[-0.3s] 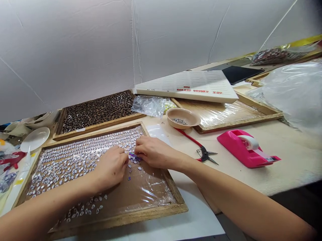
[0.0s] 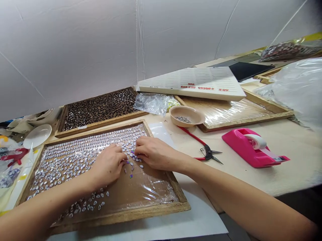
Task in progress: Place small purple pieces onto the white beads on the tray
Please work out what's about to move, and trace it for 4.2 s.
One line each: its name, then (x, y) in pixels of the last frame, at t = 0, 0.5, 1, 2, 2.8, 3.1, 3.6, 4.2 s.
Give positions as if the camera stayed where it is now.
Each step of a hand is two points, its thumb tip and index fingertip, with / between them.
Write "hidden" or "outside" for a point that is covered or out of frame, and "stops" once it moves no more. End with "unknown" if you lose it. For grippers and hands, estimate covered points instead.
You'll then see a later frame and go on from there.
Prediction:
left hand: (125, 160)/(125, 164) (129, 162)/(126, 168) (126, 162)/(123, 168) (119, 169)/(117, 175) (108, 194)/(118, 195) (125, 189)/(131, 190) (131, 193)/(133, 197) (134, 198)/(137, 200)
right hand: (140, 153)/(140, 159) (139, 151)/(141, 157) (136, 167)/(139, 170) (127, 167)/(132, 171) (140, 150)/(139, 156) (137, 152)/(135, 157) (134, 152)/(135, 156) (134, 154)/(133, 158)

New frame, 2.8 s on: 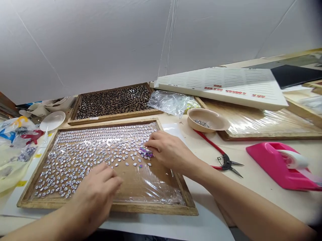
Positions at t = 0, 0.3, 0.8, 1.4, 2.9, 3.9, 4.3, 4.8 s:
left hand: (114, 183)/(124, 185) (131, 181)/(137, 183) (137, 186)/(138, 190) (140, 191)/(143, 194) (134, 182)/(137, 186) (138, 188)/(142, 191) (139, 189)/(141, 193) (140, 194)/(140, 199)
right hand: (151, 147)/(149, 152) (146, 149)/(144, 153) (144, 148)/(143, 152) (143, 150)/(142, 154) (146, 147)/(143, 150) (147, 147)/(145, 151) (146, 149)/(148, 152) (134, 150)/(136, 154)

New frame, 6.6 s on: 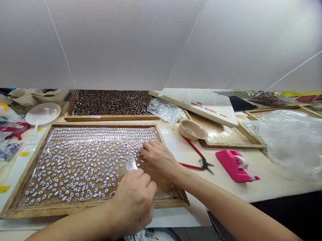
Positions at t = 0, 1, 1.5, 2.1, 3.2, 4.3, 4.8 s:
small purple pieces: (142, 156) (145, 155) (155, 155) (158, 154) (165, 152) stops
left hand: (149, 193)/(150, 198) (149, 193)/(150, 197) (147, 188)/(149, 191) (142, 152)/(140, 156) (146, 159)/(144, 163) (148, 146)/(146, 150) (149, 145)/(149, 149)
right hand: (145, 153)/(145, 156) (144, 155)/(145, 154) (162, 154)/(149, 149) (153, 153)/(151, 155) (162, 155)/(159, 159) (157, 151)/(155, 151) (162, 147)/(159, 148)

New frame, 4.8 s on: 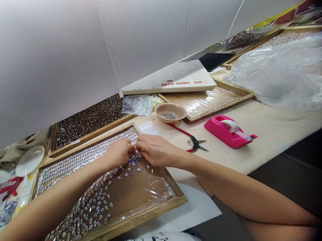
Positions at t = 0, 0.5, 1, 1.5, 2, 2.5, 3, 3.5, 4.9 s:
left hand: (131, 153)/(135, 156) (130, 151)/(129, 155) (121, 160)/(132, 158) (123, 164)/(132, 158) (125, 164)/(134, 161) (130, 161)/(132, 165) (131, 160)/(132, 164) (130, 159)/(131, 163) (127, 165)/(126, 169)
right hand: (141, 151)/(139, 152) (140, 154)/(138, 155) (141, 154)/(141, 158) (142, 161)/(141, 161) (145, 162)/(144, 164) (145, 157)/(147, 158) (146, 156)/(148, 158) (142, 159)/(141, 163) (142, 163)/(142, 164)

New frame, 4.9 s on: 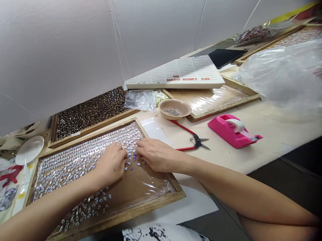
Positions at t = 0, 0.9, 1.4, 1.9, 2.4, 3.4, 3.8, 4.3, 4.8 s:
left hand: (127, 159)/(126, 162) (135, 158)/(131, 162) (134, 159)/(130, 164) (133, 157)/(131, 161) (135, 158)/(133, 161) (132, 156)/(130, 162) (134, 154)/(131, 159) (134, 154)/(130, 158) (133, 154)/(131, 161)
right hand: (143, 157)/(142, 159) (142, 156)/(143, 158) (140, 153)/(140, 156) (139, 154)/(138, 157) (149, 150)/(149, 153) (143, 151)/(144, 155) (142, 153)/(140, 156) stops

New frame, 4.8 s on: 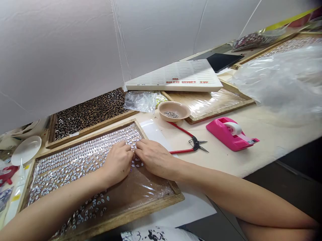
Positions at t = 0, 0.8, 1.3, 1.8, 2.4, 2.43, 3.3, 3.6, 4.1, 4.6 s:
left hand: (132, 155)/(129, 162) (126, 158)/(128, 163) (126, 158)/(125, 164) (126, 159)/(125, 163) (123, 177)/(122, 185) (124, 179)/(122, 186) (124, 154)/(125, 158) (125, 156)/(128, 151) (126, 147)/(125, 151) (125, 147)/(127, 150)
right hand: (140, 155)/(140, 158) (139, 154)/(139, 158) (141, 155)/(143, 160) (133, 172)/(138, 176) (132, 172)/(139, 174) (132, 172)/(139, 175) (132, 174)/(137, 175) (137, 154)/(137, 159) (135, 149)/(133, 152) (135, 148)/(134, 152)

